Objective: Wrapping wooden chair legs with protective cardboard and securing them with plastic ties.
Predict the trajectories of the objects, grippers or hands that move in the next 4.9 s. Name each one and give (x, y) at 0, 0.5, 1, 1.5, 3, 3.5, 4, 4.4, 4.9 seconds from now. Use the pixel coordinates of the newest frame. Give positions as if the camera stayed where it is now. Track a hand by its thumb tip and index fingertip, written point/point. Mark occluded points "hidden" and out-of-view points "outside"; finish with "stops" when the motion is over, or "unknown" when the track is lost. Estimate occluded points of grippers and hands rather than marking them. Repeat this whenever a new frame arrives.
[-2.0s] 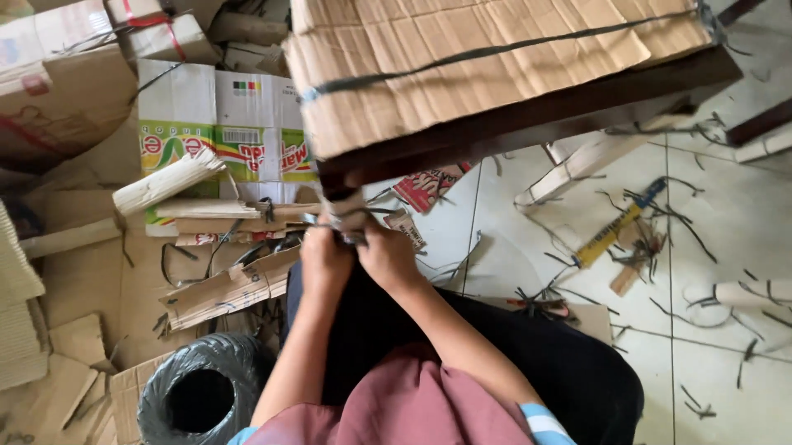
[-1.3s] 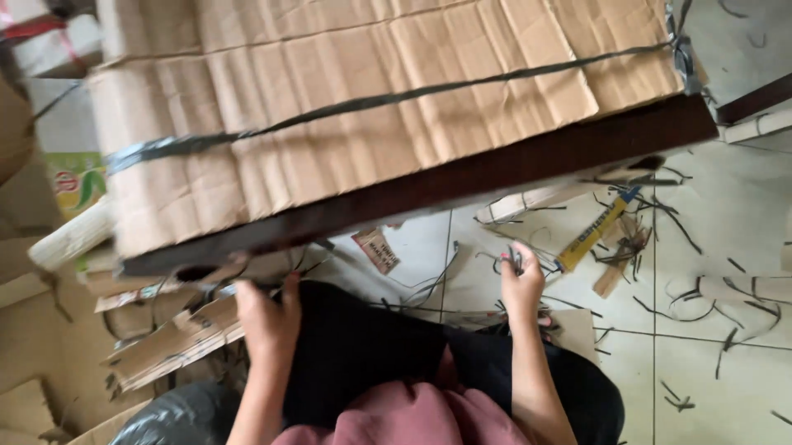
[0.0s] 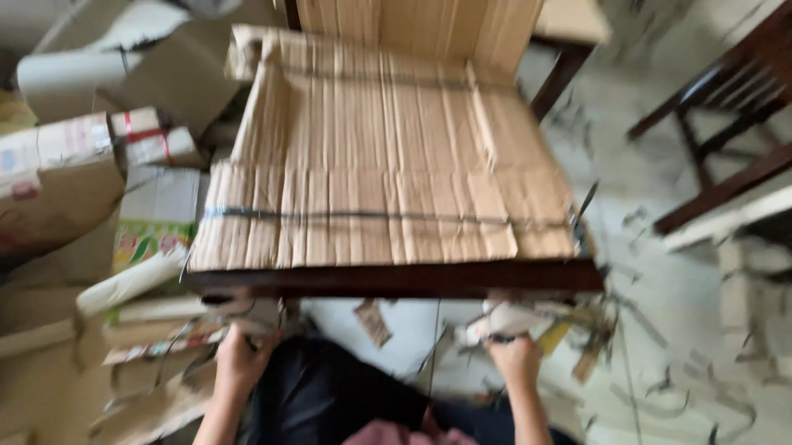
dark wooden chair wrapped in cardboard: (396, 204) (398, 191) (430, 190) (446, 169) (441, 165) (433, 166) (434, 234) stops
small dark snips: (501, 337) (508, 341) (520, 376) (538, 373) (571, 383) outside (454, 423) hidden hidden
long black plastic strap: hidden hidden hidden hidden hidden hidden (278, 434) (330, 386) (351, 370)
left hand: (275, 336)/(258, 336) (277, 345)/(263, 323) (280, 330)/(271, 305) (267, 307)/(251, 281) (249, 348)/(219, 321) (228, 385)/(184, 352) outside outside (412, 407)/(432, 402)
right hand: (486, 343)/(509, 336) (493, 334)/(507, 330) (508, 374)/(514, 373) (526, 371)/(540, 368) (550, 378)/(583, 381) (565, 418)/(607, 418) (449, 419)/(449, 400) (457, 419)/(458, 393) (457, 404)/(455, 403)

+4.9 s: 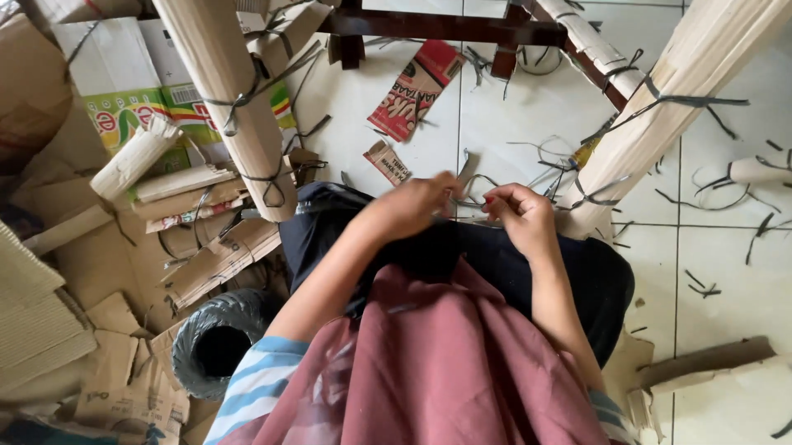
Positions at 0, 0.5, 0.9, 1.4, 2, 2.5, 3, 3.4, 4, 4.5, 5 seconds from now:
folded brown cardboard strip: (223, 262) (223, 262) (223, 262) (223, 262) (207, 261) (196, 254) (269, 261) (458, 196) (448, 117) (462, 41) (463, 54)
long black plastic strap: (371, 198) (321, 190) (250, 207) (250, 207) (229, 216) (181, 202) (197, 240) stops
left hand: (437, 203)/(458, 196) (292, 245)/(306, 235) (269, 290)/(284, 276) (264, 243)/(261, 240) (229, 249)/(228, 241) (209, 246)/(187, 227) (232, 290)/(218, 266) (333, 281)/(326, 272) (415, 149)/(413, 143) (412, 54)/(415, 72) (415, 70)/(411, 75)
right hand: (483, 199)/(481, 199) (447, 206)/(444, 201) (413, 211)/(396, 194) (276, 262)/(268, 260) (255, 261)/(243, 263) (262, 231)/(257, 227) (281, 220)/(288, 218) (446, 235)/(440, 233) (488, 183)/(505, 116) (493, 68)/(473, 10) (473, 83)/(488, 1)

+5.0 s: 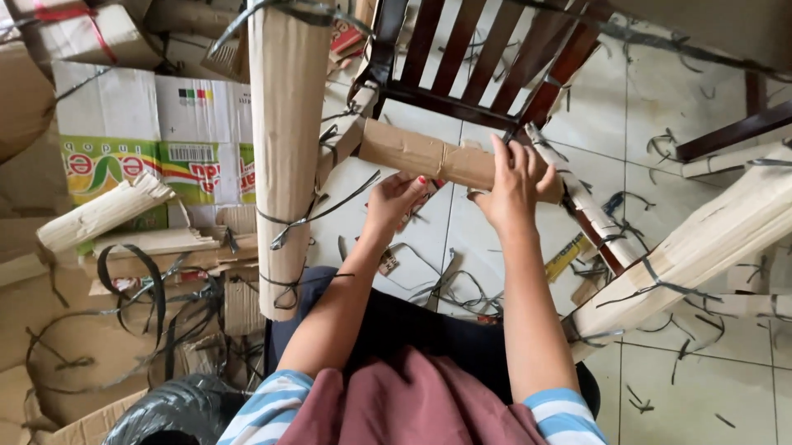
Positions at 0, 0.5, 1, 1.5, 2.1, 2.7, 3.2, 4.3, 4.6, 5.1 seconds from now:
short black plastic tie: hidden (446, 271) (446, 272) (464, 227) (458, 195) (439, 195) (455, 193) (459, 205) (466, 191) (459, 175)
left hand: (423, 179)/(413, 176) (435, 271)/(433, 255) (436, 265)/(441, 248) (458, 239)/(458, 254) (445, 229)/(451, 243) (437, 214)/(442, 234) (452, 207)/(461, 210) (451, 214)/(442, 214) (466, 184)/(472, 186) (453, 175)/(451, 146)
right hand: (471, 199)/(496, 138) (476, 270)/(487, 260) (455, 288)/(456, 287) (484, 258)/(483, 242) (470, 150)/(479, 155) (438, 159)/(453, 157) (457, 150)/(461, 166) (470, 191)/(456, 177) (471, 177)/(462, 169) (457, 182)/(453, 185)

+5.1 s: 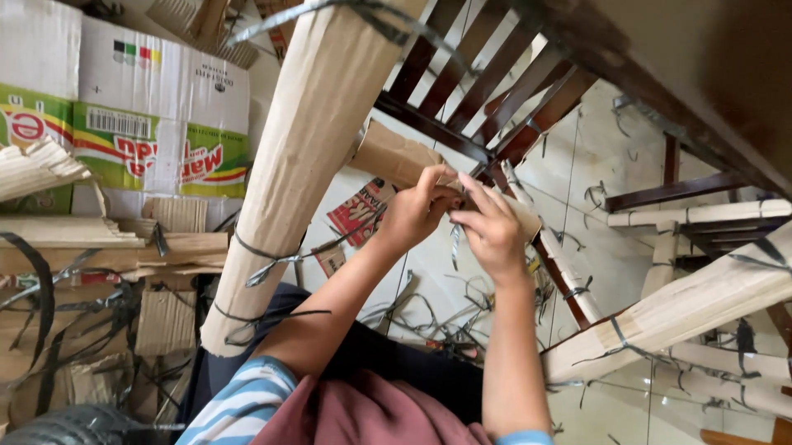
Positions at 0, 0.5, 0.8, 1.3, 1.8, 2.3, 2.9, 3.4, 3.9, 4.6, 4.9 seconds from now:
folded brown cardboard strip: (443, 177) (442, 177) (444, 175) (448, 177) (452, 178) (471, 187) (471, 187) (463, 195) stops
short black plastic tie: (459, 204) (463, 183) (454, 187) (459, 197) (447, 195) (445, 199) (428, 188) (427, 188) (429, 179) (443, 174) (446, 172)
left hand: (447, 201)/(452, 171) (448, 213)/(443, 153) (450, 211)/(439, 153) (453, 200)/(458, 200) (462, 200)/(456, 201) (463, 209)/(462, 212) (452, 236)/(446, 240) (471, 189)/(462, 182) (468, 189)/(472, 183) (475, 192)/(486, 189) (480, 200)/(487, 197)
right hand: (455, 210)/(451, 214) (455, 192)/(468, 185) (453, 197)/(454, 200) (462, 200)/(459, 207) (466, 202)/(465, 199) (496, 198)/(496, 205) (472, 153)/(474, 160) (496, 157)/(501, 150) (468, 212)/(465, 215) (486, 195)/(490, 201) (485, 198)/(500, 201)

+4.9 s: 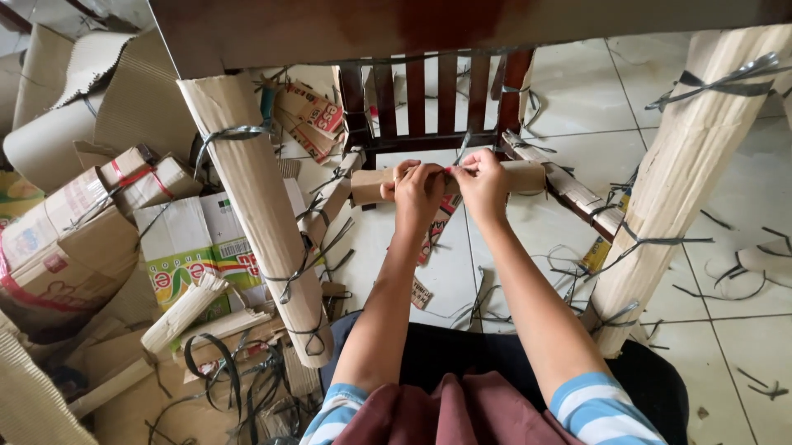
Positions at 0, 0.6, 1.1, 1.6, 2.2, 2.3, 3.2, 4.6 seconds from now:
short black plastic tie: (453, 164) (443, 174) (447, 175) (445, 175) (448, 181) (450, 184) (453, 176) (453, 176)
short black plastic tie: (480, 297) (480, 297) (480, 297) (480, 297) (480, 297) (480, 297) (492, 288) (488, 283)
left hand: (441, 175)/(442, 170) (437, 168)/(438, 167) (436, 175)/(438, 173) (432, 173)/(434, 170) (433, 168)/(436, 169) (438, 175)/(441, 175) (474, 353)/(474, 349) (495, 306)/(495, 297)
right hand: (453, 170)/(466, 166) (450, 175)/(445, 168) (455, 176)/(452, 165) (450, 189)/(455, 178) (463, 207)/(455, 208) (463, 214)/(457, 215) (502, 293)/(498, 279) (494, 314)/(493, 313)

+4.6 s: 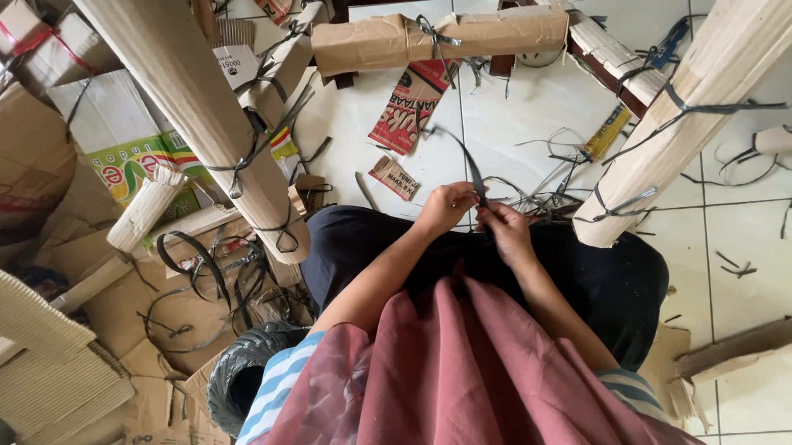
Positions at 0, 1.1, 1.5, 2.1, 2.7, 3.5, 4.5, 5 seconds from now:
short black plastic tie: (474, 176) (481, 184) (474, 201) (506, 215) (495, 186) (491, 182) (494, 182) (486, 182)
left hand: (479, 201)/(480, 191) (481, 198)/(479, 196) (425, 146)/(427, 146) (341, 152)/(341, 148) (484, 196)/(490, 188) (485, 193)/(488, 190) stops
right hand: (477, 209)/(477, 208) (493, 201)/(492, 193) (495, 221)/(492, 218) (534, 216)/(538, 214) (493, 215)/(487, 210) (491, 192)/(492, 187) (496, 198)/(493, 195) (486, 201)/(488, 198)

